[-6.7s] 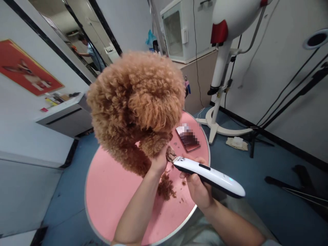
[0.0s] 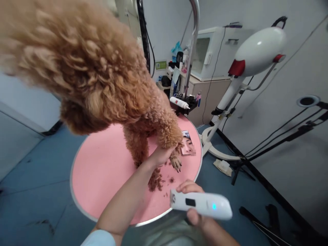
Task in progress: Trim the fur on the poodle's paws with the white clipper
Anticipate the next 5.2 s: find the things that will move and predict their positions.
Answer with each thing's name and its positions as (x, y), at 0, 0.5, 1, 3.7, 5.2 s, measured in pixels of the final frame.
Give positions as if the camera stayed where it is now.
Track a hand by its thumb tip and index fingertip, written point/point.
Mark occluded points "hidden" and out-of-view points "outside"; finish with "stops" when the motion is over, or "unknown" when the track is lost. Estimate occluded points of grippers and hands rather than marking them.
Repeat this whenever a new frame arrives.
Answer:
white electric clipper: (201, 204) (174, 172) (180, 171) (186, 149) (179, 151)
right hand: (186, 209)/(182, 187) (159, 177)/(163, 176) (166, 173)/(168, 158) (173, 150)/(175, 146) (170, 157)/(170, 147)

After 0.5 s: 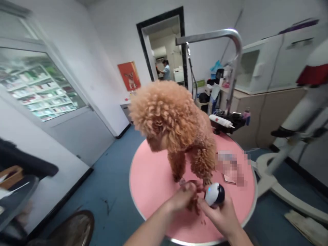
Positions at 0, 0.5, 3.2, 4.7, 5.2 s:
white electric clipper: (214, 195) (220, 197) (229, 174) (219, 174) (220, 186)
right hand: (197, 195)/(201, 196) (204, 194)/(206, 178) (212, 170)/(215, 166) (209, 177)/(209, 166) (207, 188)/(206, 174)

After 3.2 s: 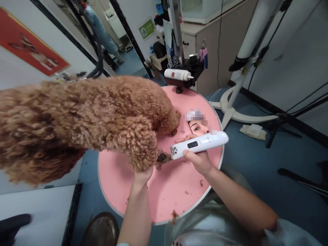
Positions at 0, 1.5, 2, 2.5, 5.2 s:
white electric clipper: (199, 145) (188, 152) (191, 169) (191, 182) (207, 165)
brown curly poodle: hidden hidden hidden (88, 116) (103, 110)
right hand: (180, 151)/(183, 142) (177, 164)/(175, 147) (178, 179)/(173, 162) (181, 192)/(171, 178) (205, 164)/(200, 166)

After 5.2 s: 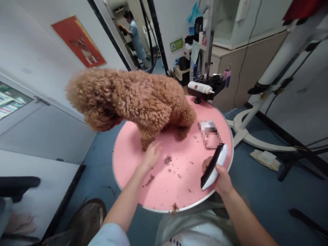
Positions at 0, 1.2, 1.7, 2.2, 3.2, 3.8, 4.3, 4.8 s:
white electric clipper: (214, 167) (219, 143) (188, 139) (194, 150) (224, 167) (217, 169) (213, 176) (209, 172)
brown curly poodle: (136, 103) (122, 117) (128, 114) (125, 114) (138, 106) (137, 105) (139, 106) (143, 104)
left hand: (161, 146)/(162, 141) (188, 113)/(185, 113) (181, 105)/(184, 116) (194, 125)/(190, 131) (194, 128)/(192, 129) (195, 128)/(193, 130) stops
right hand: (213, 165)/(207, 167) (216, 137)/(209, 135) (183, 141)/(183, 139) (190, 149)/(191, 150) (204, 162)/(217, 154) (197, 161)/(207, 151) (201, 170)/(207, 160) (200, 164)/(203, 153)

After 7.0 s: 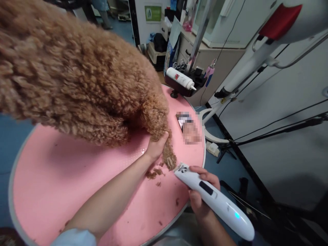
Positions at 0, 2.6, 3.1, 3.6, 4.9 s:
white electric clipper: (213, 197) (199, 165) (193, 194) (182, 206) (171, 202)
right hand: (190, 192)/(197, 176) (197, 165)/(194, 157) (174, 181)/(187, 171) (166, 190)/(177, 181) (168, 188)/(168, 182)

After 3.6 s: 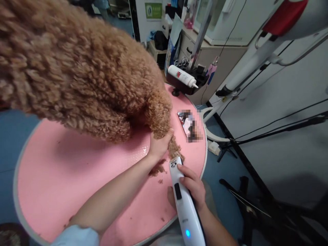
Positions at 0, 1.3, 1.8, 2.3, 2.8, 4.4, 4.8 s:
white electric clipper: (184, 203) (172, 199) (175, 205) (179, 204) (183, 203) (195, 210) (194, 210)
right hand: (167, 188)/(179, 179) (169, 186)/(170, 180) (174, 191)/(173, 187) unknown

